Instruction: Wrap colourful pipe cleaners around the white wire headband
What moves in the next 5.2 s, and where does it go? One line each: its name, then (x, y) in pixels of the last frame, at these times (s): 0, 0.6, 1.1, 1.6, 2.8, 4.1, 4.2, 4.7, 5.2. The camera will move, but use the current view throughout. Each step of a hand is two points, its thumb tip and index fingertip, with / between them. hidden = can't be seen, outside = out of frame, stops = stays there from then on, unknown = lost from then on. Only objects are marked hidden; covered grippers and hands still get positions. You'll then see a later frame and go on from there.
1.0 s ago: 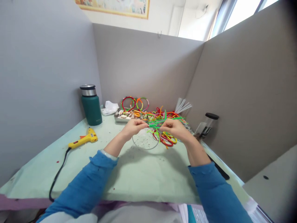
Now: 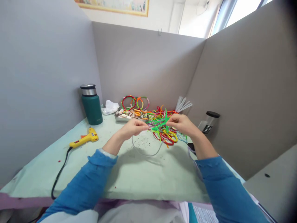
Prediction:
white wire headband: (148, 155) (150, 161) (147, 163) (145, 155) (152, 156) (151, 148) (150, 149) (152, 153) (149, 155)
green pipe cleaner: (160, 126) (161, 127) (161, 128) (153, 127) (158, 132) (148, 119) (145, 118) (165, 117) (153, 146)
left hand: (150, 128)/(151, 130) (154, 134)/(153, 137) (150, 129)/(151, 132) (150, 126)/(148, 129) (156, 133)/(154, 134) (154, 130)/(153, 131) (154, 129)/(152, 131) (158, 131)/(157, 132) (154, 126)/(152, 128)
right hand: (164, 123)/(168, 126) (167, 119)/(168, 122) (170, 124)/(171, 127) (148, 143)/(149, 148) (156, 128)/(156, 130) (148, 125)/(149, 125) (149, 125)/(148, 126) (159, 121)/(160, 123) (155, 142)/(150, 144)

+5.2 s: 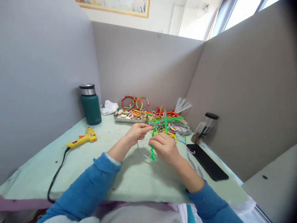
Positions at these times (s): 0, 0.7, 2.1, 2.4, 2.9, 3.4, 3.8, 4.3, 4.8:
white wire headband: (148, 157) (148, 150) (151, 156) (143, 151) (143, 151) (152, 155) (152, 156) (151, 153) (149, 152)
green pipe cleaner: (152, 147) (155, 131) (180, 134) (156, 137) (154, 136) (154, 141) (155, 142) (156, 142) (153, 134)
left hand: (153, 128)/(151, 129) (153, 128)/(153, 128) (155, 133)/(154, 134) (156, 132)/(156, 133) (156, 132)/(156, 132) (154, 130)/(156, 130) stops
right hand: (154, 143)/(149, 146) (154, 142)/(151, 145) (153, 140)/(150, 144) (149, 148)/(148, 151) (149, 147)/(148, 150) (160, 137)/(156, 134) (161, 132)/(157, 132) (161, 134)/(160, 130) (154, 140)/(154, 143)

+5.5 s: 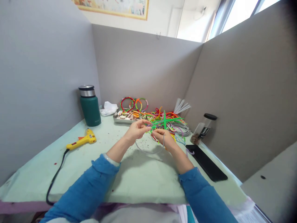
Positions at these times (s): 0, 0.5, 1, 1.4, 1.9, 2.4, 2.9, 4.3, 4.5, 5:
white wire headband: (151, 154) (151, 160) (150, 164) (148, 165) (150, 166) (148, 165) (146, 167) (148, 169) (145, 173) (148, 167)
green pipe cleaner: (155, 126) (154, 142) (156, 150) (158, 146) (158, 147) (160, 146) (156, 136) (155, 137) (151, 133) (156, 132)
left hand: (152, 128)/(152, 125) (152, 129)/(151, 130) (152, 132)/(150, 136) (153, 134)/(151, 138) (148, 138)/(150, 138) (150, 137)/(151, 138) (151, 134)/(150, 140) (152, 135)/(149, 140) (152, 139)/(149, 143) (150, 133)/(148, 140)
right hand: (153, 133)/(152, 137) (153, 132)/(152, 129) (153, 134)/(152, 133) (153, 135)/(151, 134) (153, 135)/(151, 134) (153, 135)/(151, 134) (151, 137)/(150, 139) (150, 139)/(150, 131) (155, 132)/(152, 133) (150, 138)/(149, 136)

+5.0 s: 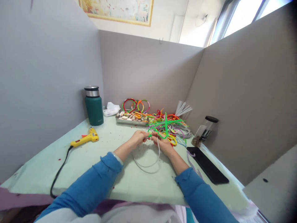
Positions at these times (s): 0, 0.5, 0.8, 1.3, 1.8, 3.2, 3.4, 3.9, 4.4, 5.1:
white wire headband: (148, 166) (149, 162) (149, 161) (148, 163) (148, 164) (150, 162) (149, 156) (148, 151) (150, 157) (148, 164)
green pipe cleaner: (157, 132) (156, 127) (157, 129) (154, 129) (155, 131) (153, 130) (150, 128) (152, 131) (152, 133) (152, 135)
left hand: (151, 133)/(149, 139) (149, 135)/(148, 135) (149, 137)/(152, 132) (150, 136)/(151, 137) (150, 137)/(150, 139) (150, 135)/(149, 138) (149, 132)/(148, 136) (151, 132)/(150, 136) (150, 137)/(149, 139) (154, 141)/(151, 146)

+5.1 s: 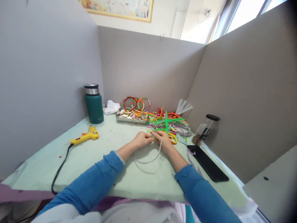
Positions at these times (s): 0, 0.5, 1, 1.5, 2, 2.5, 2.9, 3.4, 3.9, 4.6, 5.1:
white wire headband: (148, 162) (149, 155) (148, 158) (149, 159) (152, 160) (153, 161) (153, 161) (153, 161) (153, 161) (153, 161) (152, 146)
left hand: (155, 139)/(151, 144) (153, 133)/(151, 140) (151, 136)/(149, 139) (151, 133)/(149, 134) (150, 135)/(152, 135) (151, 136)/(153, 135) (151, 135)/(154, 136) (151, 135)/(152, 135) (151, 135)/(151, 134) (151, 135)/(151, 137) (147, 131)/(147, 133)

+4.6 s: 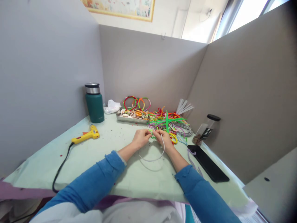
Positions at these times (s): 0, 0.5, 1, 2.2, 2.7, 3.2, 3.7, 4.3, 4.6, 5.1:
white wire headband: (154, 160) (152, 146) (152, 144) (152, 155) (152, 157) (152, 158) (151, 153) (150, 161) (150, 161) (151, 157)
green pipe cleaner: (153, 134) (151, 131) (151, 132) (152, 133) (153, 129) (152, 130) (151, 131) (150, 132) (150, 133) (152, 128)

